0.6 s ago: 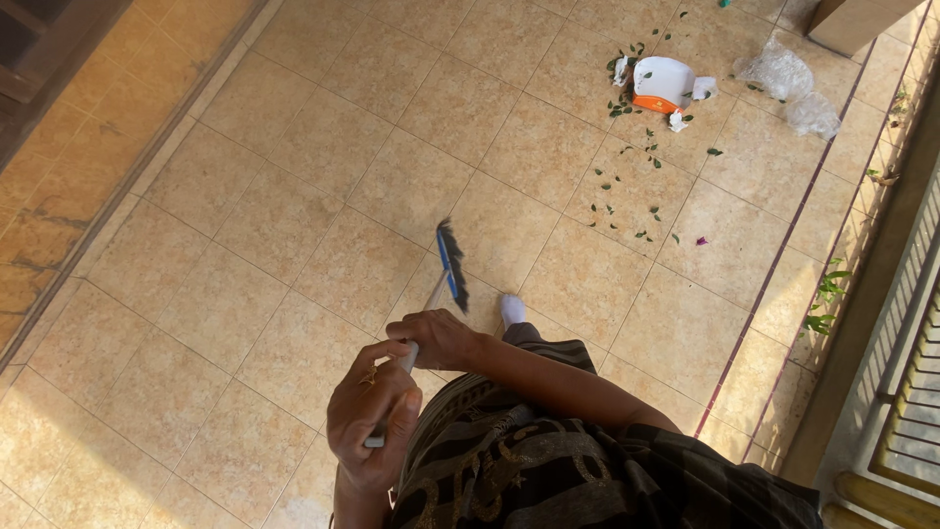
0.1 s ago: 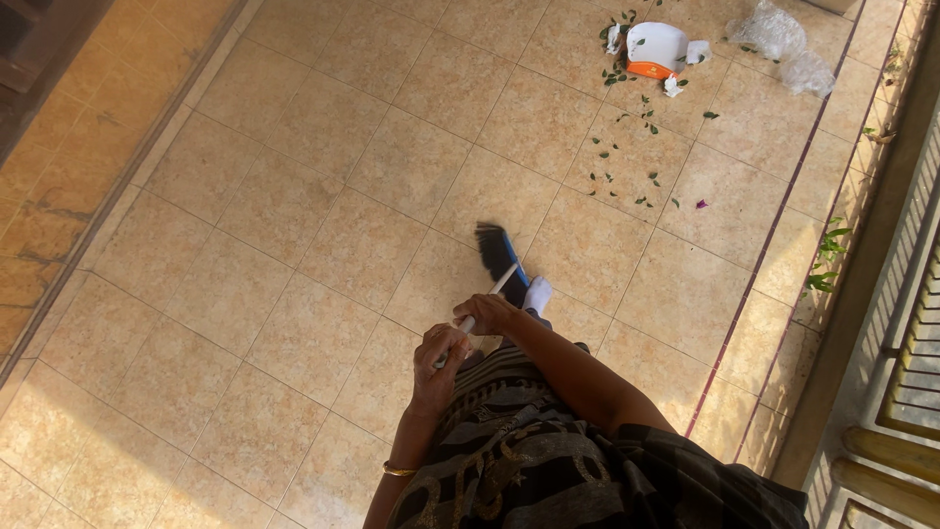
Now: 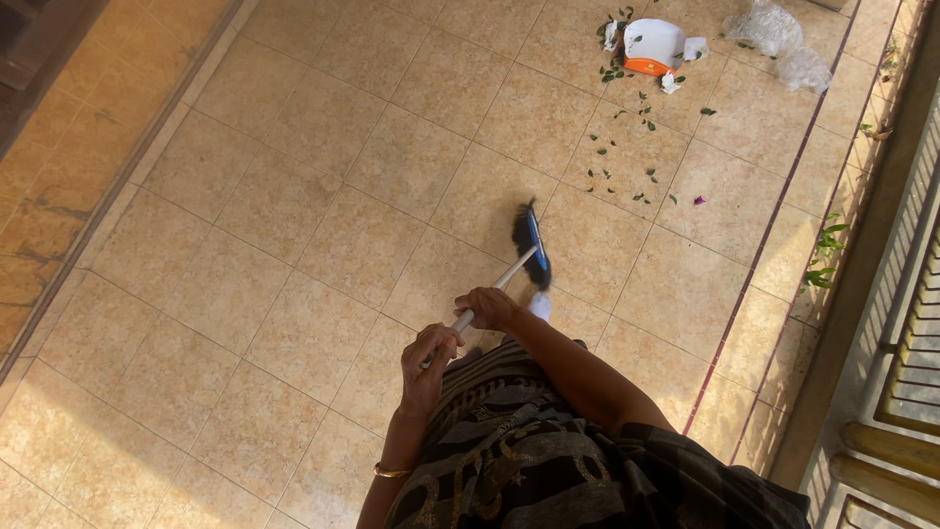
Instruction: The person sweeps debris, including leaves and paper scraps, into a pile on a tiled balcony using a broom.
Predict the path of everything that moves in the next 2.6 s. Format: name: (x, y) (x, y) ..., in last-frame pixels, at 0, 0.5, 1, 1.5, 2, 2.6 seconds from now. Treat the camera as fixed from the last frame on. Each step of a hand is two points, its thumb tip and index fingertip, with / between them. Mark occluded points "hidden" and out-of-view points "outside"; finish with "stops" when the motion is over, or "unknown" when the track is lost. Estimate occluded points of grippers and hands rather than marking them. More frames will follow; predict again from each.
broom with blue head and black bristles: (527, 256) (425, 304) (517, 257) (382, 315) (480, 280) (354, 306)
left hand: (454, 337)/(457, 348) (455, 360)/(444, 386) (454, 340)/(452, 354) (455, 347)/(445, 367) (478, 323)/(461, 340) (446, 361)/(419, 388)
right hand: (464, 318)/(467, 316) (410, 358)/(418, 354) (453, 320)/(466, 319) (389, 369)/(400, 360) (452, 328)/(461, 322) (359, 358)/(395, 349)

